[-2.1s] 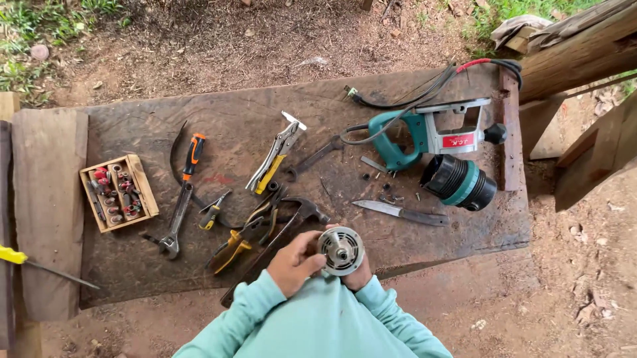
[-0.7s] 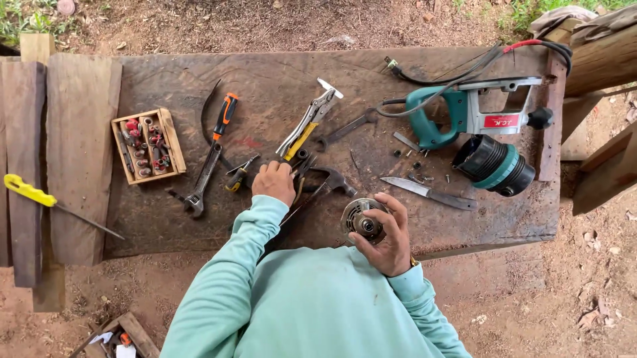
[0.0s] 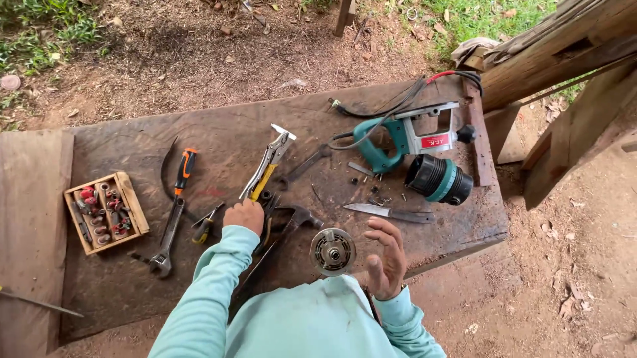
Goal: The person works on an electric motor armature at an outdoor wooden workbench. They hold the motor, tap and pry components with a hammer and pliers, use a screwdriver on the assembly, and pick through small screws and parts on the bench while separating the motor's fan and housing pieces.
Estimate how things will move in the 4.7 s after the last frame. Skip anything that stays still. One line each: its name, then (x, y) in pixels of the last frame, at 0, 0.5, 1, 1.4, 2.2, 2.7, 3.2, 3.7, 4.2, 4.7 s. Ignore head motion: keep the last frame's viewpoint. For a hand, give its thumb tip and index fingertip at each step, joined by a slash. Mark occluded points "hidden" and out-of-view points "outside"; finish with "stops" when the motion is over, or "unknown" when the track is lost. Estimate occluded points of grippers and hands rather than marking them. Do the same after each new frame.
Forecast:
motor armature with round metal end plate: (332, 251) (332, 251) (332, 252) (327, 249) (323, 248) (326, 237) (321, 241) (318, 242) (313, 247) (330, 240)
claw hammer with dark handle: (271, 249) (271, 249) (279, 238) (275, 234) (259, 270) (274, 297) (282, 315) (262, 303) (273, 240) (301, 230)
thin metal pin punch: hidden hidden (351, 243) (339, 249) hidden hidden hidden hidden hidden hidden
left hand: (254, 211)/(253, 213) (277, 215)/(270, 215) (293, 248)/(282, 236) (268, 251)/(261, 247) (259, 301)/(249, 272) (267, 342)/(297, 301) (278, 336)/(303, 310) (262, 334)/(293, 292) (289, 247)/(272, 242) (319, 237)/(310, 239)
right hand: (370, 258)/(367, 233) (361, 239)/(360, 229) (349, 247)/(345, 240) (336, 254)/(333, 248) (328, 255)/(326, 248) (334, 248)/(332, 246) (330, 245)/(327, 246) (332, 250)/(327, 244) (326, 251)/(319, 248) (323, 264)/(324, 259)

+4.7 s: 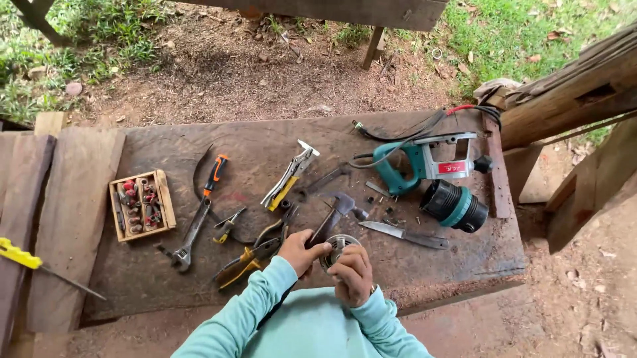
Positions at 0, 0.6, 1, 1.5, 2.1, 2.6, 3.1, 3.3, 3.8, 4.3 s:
motor armature with round metal end plate: (339, 253) (340, 250) (340, 240) (331, 253) (337, 243) (337, 245) (333, 260) (326, 263) (367, 275) (368, 295)
claw hammer with dark handle: (313, 241) (321, 229) (318, 225) (313, 228) (307, 239) (307, 239) (307, 239) (307, 239) (286, 235) (283, 237)
thin metal pin punch: hidden hidden hidden hidden hidden hidden (318, 225) (309, 230) (331, 248) (348, 263)
left hand: (329, 248)/(321, 250) (329, 237)/(318, 235) (327, 233)/(316, 232) (321, 235)/(316, 236) (348, 272)/(341, 248) (340, 258)/(341, 257) (325, 236)/(324, 243) (309, 240)/(312, 249) (300, 240)/(290, 232) (276, 250)/(274, 235)
right hand: (331, 271)/(333, 267) (361, 237)/(356, 241) (343, 245)/(343, 246) (316, 274)/(333, 225) (330, 253)/(339, 224) (328, 251)/(335, 228) (315, 279)/(315, 262) (315, 282)/(313, 264) (360, 295)/(366, 273) (360, 314)/(369, 295)

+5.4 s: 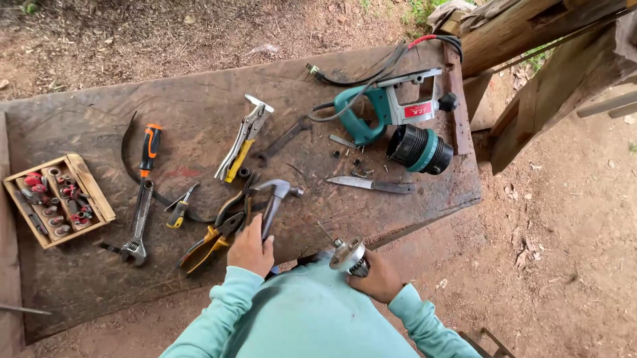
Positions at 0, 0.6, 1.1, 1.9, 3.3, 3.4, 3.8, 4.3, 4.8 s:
motor armature with round metal end plate: (349, 258) (339, 259) (345, 251) (325, 236) (336, 230) stops
thin metal pin punch: (326, 233) (324, 247) (242, 201) (303, 218) hidden hidden hidden hidden (356, 246)
left hand: (276, 239)/(263, 211) (315, 262)/(312, 258) (245, 214)/(246, 213) (310, 220)/(306, 220) (319, 239)/(326, 224) (323, 239)/(329, 225) (333, 243)/(331, 231) (333, 243)/(330, 232) (333, 248)/(338, 236)
right hand: (348, 277)/(349, 252) (336, 279)/(336, 258) (333, 260)/(333, 236) (313, 246)/(308, 223) (326, 250)/(333, 225) stops

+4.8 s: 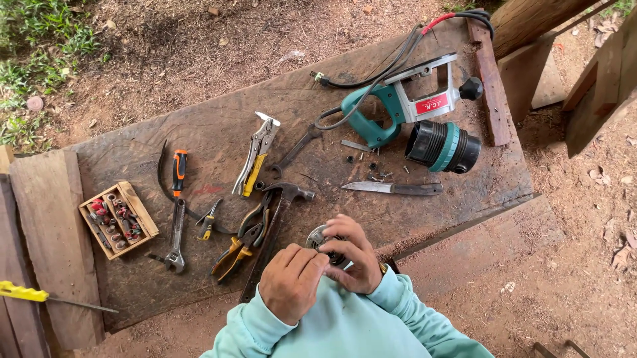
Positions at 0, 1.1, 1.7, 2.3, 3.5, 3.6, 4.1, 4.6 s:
motor armature with round metal end plate: (326, 247) (324, 253) (320, 244) (321, 238) (302, 258) (301, 258) (305, 243) (308, 252)
claw hammer with dark handle: (269, 237) (270, 236) (254, 302) (246, 327) (259, 251) stops
thin metal pin punch: (345, 266) (335, 253) hidden hidden (316, 261) (317, 261) hidden hidden
left hand: (321, 268)/(324, 257) (278, 248)/(272, 238) (233, 323)/(257, 295) (229, 328)/(246, 314) (266, 261)/(258, 243) (270, 261)/(256, 241) (310, 263)/(314, 257) (299, 263)/(304, 260)
right hand: (320, 269)/(325, 246) (330, 254)/(330, 248) (328, 244)/(328, 243) (328, 242)/(326, 238) (310, 269)/(311, 259) (310, 268)/(310, 259) (303, 256)/(305, 228) (301, 262)/(304, 228)

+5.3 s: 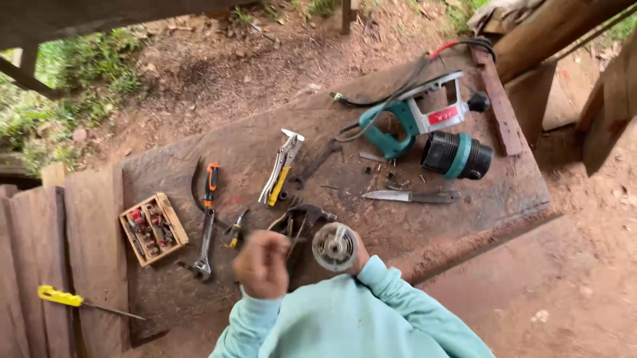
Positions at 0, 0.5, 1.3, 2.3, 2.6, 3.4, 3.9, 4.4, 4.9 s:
motor armature with round metal end plate: (335, 247) (335, 256) (334, 259) (330, 259) (334, 261) (339, 253) (338, 255) (339, 251) (335, 257)
left hand: (278, 240)/(279, 240) (311, 269)/(310, 262) (318, 276)/(318, 266) (318, 268)/(314, 268) (264, 242)/(263, 235) (244, 227)/(230, 219) (237, 243)/(229, 236) (233, 249)/(224, 244) (233, 252)/(222, 244)
right hand: (326, 266)/(326, 234) (325, 273)/(323, 241) (326, 274)/(323, 243) (323, 277)/(319, 249) (323, 273)/(318, 247) (330, 272)/(326, 242) (329, 274)/(323, 241) (328, 269)/(322, 234) (325, 276)/(318, 242)

